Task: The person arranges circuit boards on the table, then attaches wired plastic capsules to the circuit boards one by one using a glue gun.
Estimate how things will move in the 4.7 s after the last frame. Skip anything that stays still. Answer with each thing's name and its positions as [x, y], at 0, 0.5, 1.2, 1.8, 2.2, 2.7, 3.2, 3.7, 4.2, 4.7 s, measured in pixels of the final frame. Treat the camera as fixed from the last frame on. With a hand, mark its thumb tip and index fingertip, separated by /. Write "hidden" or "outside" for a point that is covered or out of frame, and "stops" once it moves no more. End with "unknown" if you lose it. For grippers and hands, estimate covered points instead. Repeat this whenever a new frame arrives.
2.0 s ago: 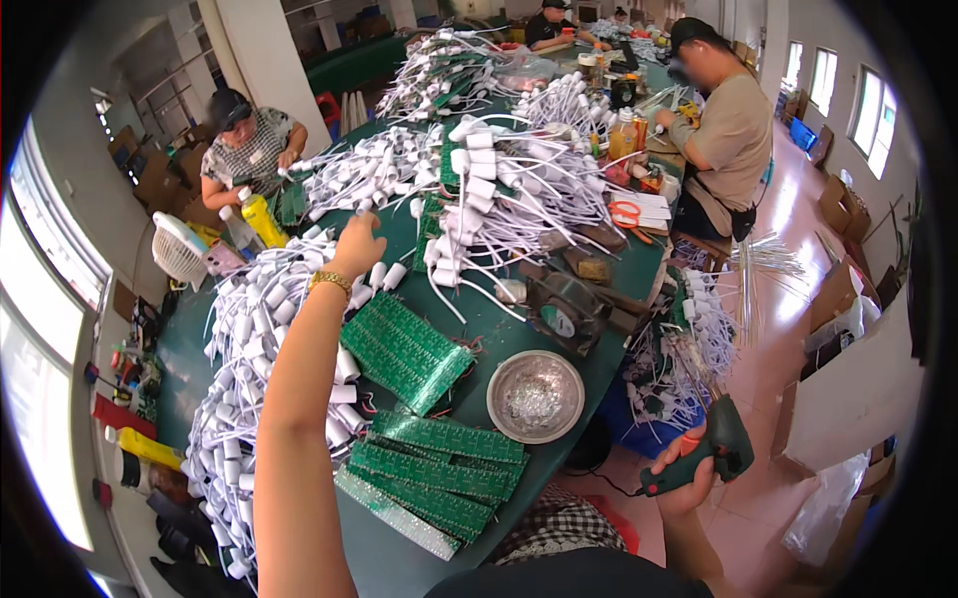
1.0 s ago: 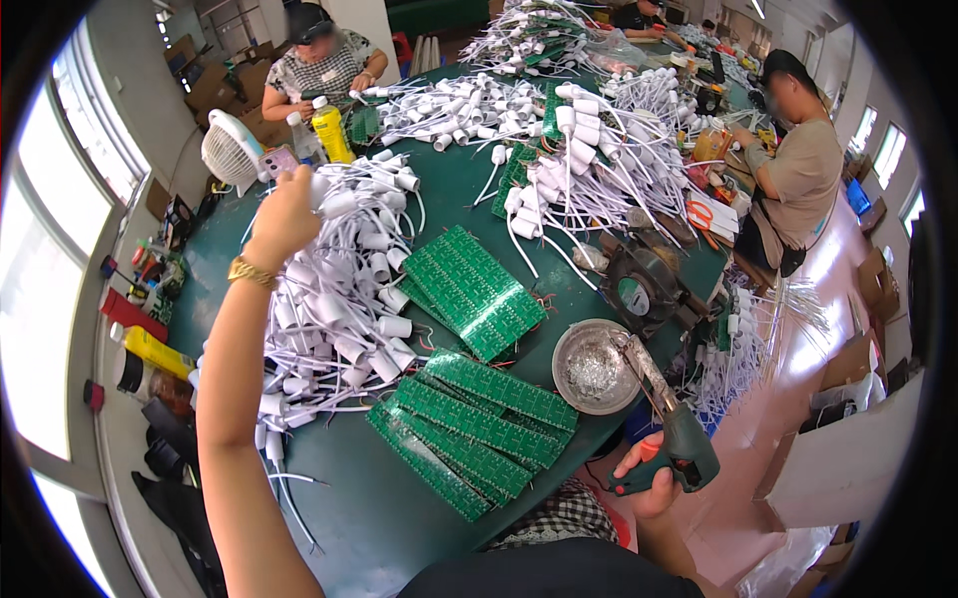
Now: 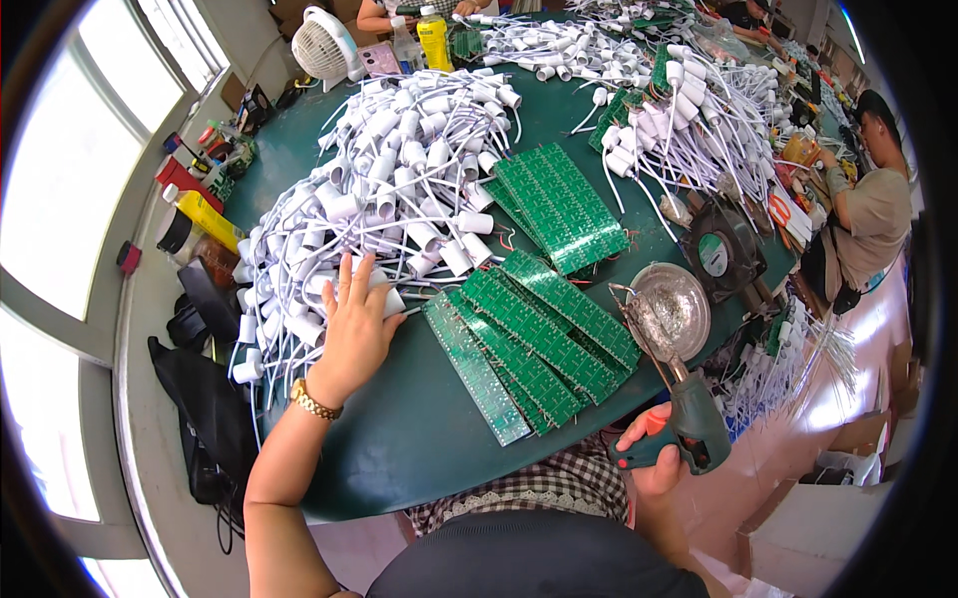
green soldering gun: [692, 411] [648, 425] [631, 430] [609, 425] [622, 384] [568, 365] [560, 361] [573, 322] [566, 394] [578, 414]
white wired plastic capsule: [389, 300] [408, 356] [408, 378] [381, 318] [386, 325] [393, 333] [401, 342] hidden hidden hidden
left hand: [393, 318]/[385, 286] [416, 363]/[414, 340] [426, 377]/[411, 372] [408, 332]/[384, 306] [420, 339]/[420, 339] [416, 338]/[417, 332] [416, 339]/[413, 335] [430, 353]/[425, 347] stops
right hand: [675, 451]/[660, 404] [629, 466]/[611, 427] [615, 476]/[596, 437] [591, 477]/[574, 433] [621, 428]/[593, 403] [567, 414]/[540, 389] [555, 416]/[532, 384] [565, 387]/[551, 350] [554, 454]/[539, 418] [557, 471]/[553, 457]

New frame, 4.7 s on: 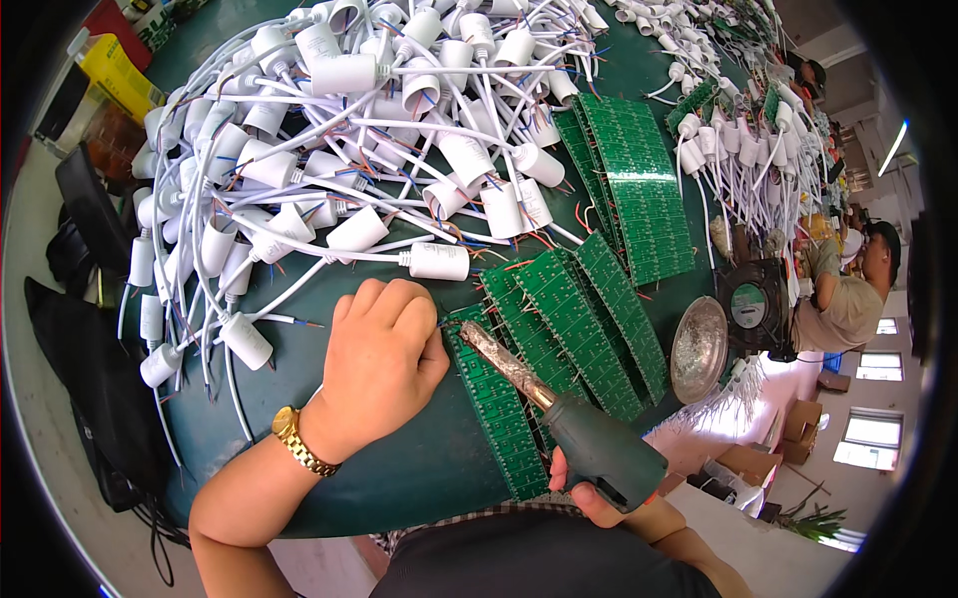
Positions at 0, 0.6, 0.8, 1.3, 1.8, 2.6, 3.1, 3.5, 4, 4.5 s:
green soldering gun: [587, 437] [621, 422] [617, 426] [588, 430] [581, 427] [654, 436] [642, 457] [642, 460] [642, 447] [617, 443]
left hand: [419, 336]/[423, 334] [421, 333]/[425, 330] [421, 332]/[423, 332] [419, 331]/[423, 328] [419, 328]/[422, 320] [415, 320]/[418, 312] [409, 316]/[415, 307] [432, 273]/[456, 246] [371, 424]/[437, 403] [417, 355]/[437, 348]
right hand: [555, 495]/[554, 482] [592, 500]/[567, 435] [580, 496]/[567, 458] [559, 496]/[551, 463] [552, 489]/[549, 457] [622, 497]/[608, 435] [604, 512]/[603, 455] [601, 512]/[599, 461] [619, 498]/[605, 451] [594, 501]/[578, 457]

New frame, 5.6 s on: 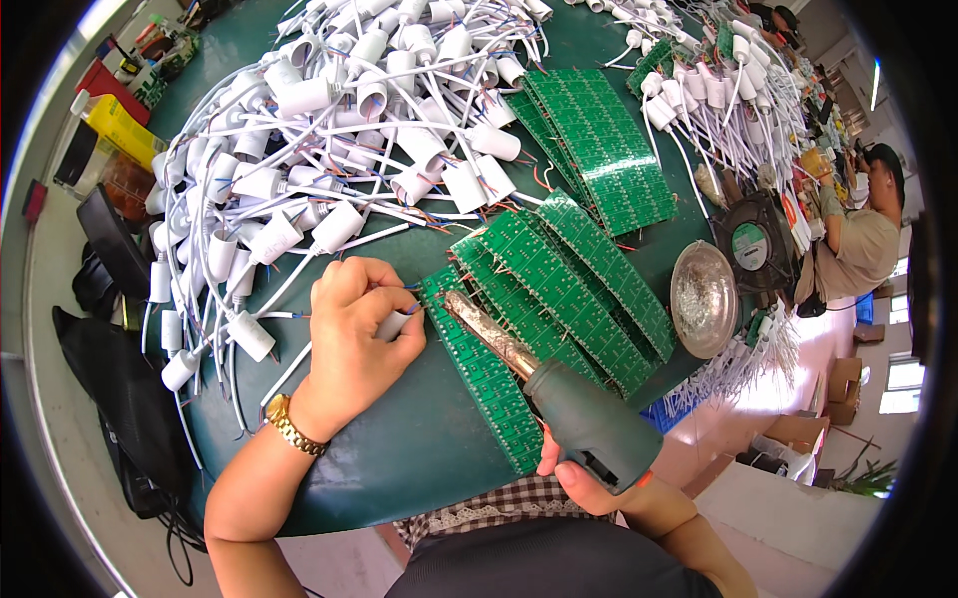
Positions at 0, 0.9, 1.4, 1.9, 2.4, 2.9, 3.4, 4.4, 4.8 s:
green soldering gun: [572, 407] [588, 404] [614, 383] [589, 391] [562, 394] [562, 400] [650, 409] [614, 386] [571, 387]
right hand: [548, 470]/[544, 437] [554, 473]/[549, 444] [591, 453]/[574, 435] [567, 462]/[560, 407] [540, 466]/[550, 442] [541, 462]/[550, 443] [604, 479]/[599, 408] [586, 456]/[576, 401] [566, 457]/[545, 412]

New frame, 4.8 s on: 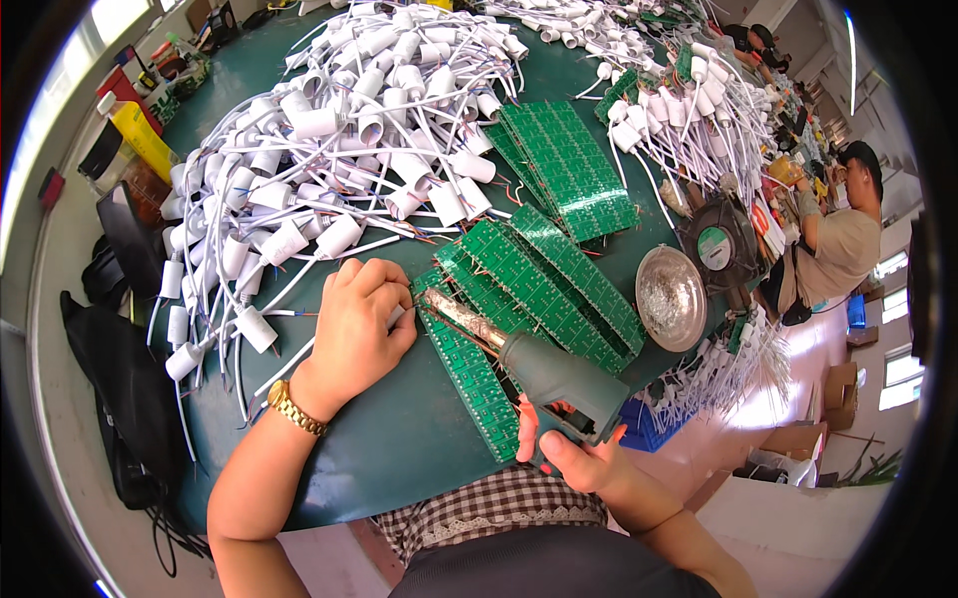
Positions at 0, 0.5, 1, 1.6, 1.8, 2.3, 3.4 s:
green soldering gun: [545, 372] [531, 381] [575, 387] [626, 391] [635, 389] [662, 365] [686, 372]
left hand: [403, 313]/[403, 308] [401, 316]/[403, 308] [403, 314]/[407, 308] [403, 313]/[407, 306] [403, 313]/[408, 305] [405, 311]/[408, 305] [373, 260]/[394, 254]
right hand: [544, 437]/[523, 398] [518, 452]/[521, 434] [551, 458]/[543, 403] [600, 452]/[585, 400] [611, 446]/[595, 395] [647, 412]/[622, 374] [663, 421]/[647, 375]

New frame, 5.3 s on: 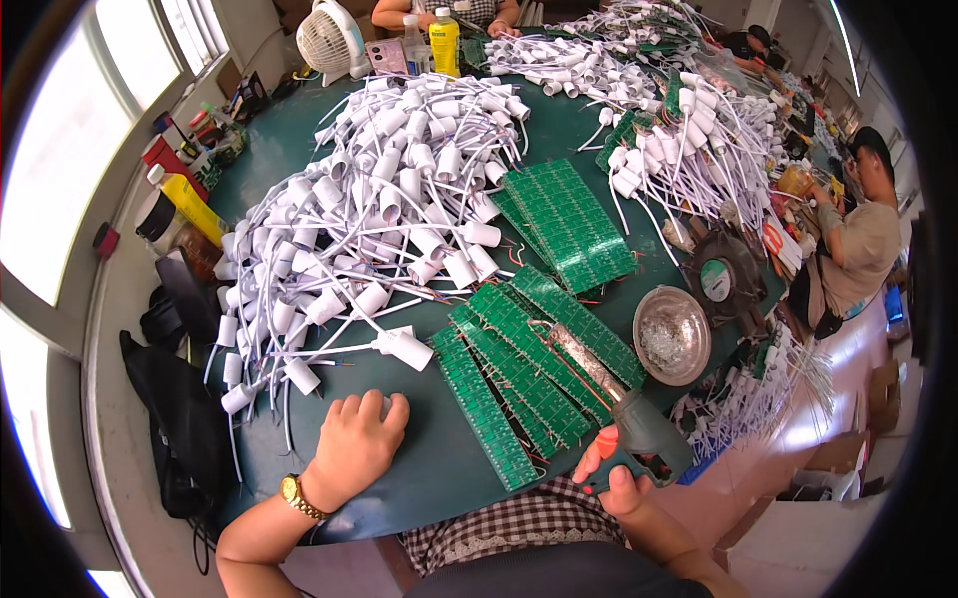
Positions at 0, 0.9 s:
green soldering gun: [641, 425] [582, 453]
white wired plastic capsule: [386, 407] [416, 373]
left hand: [402, 426]/[395, 406] [431, 388]/[436, 376]
right hand: [615, 474]/[607, 429] [558, 499]/[545, 457]

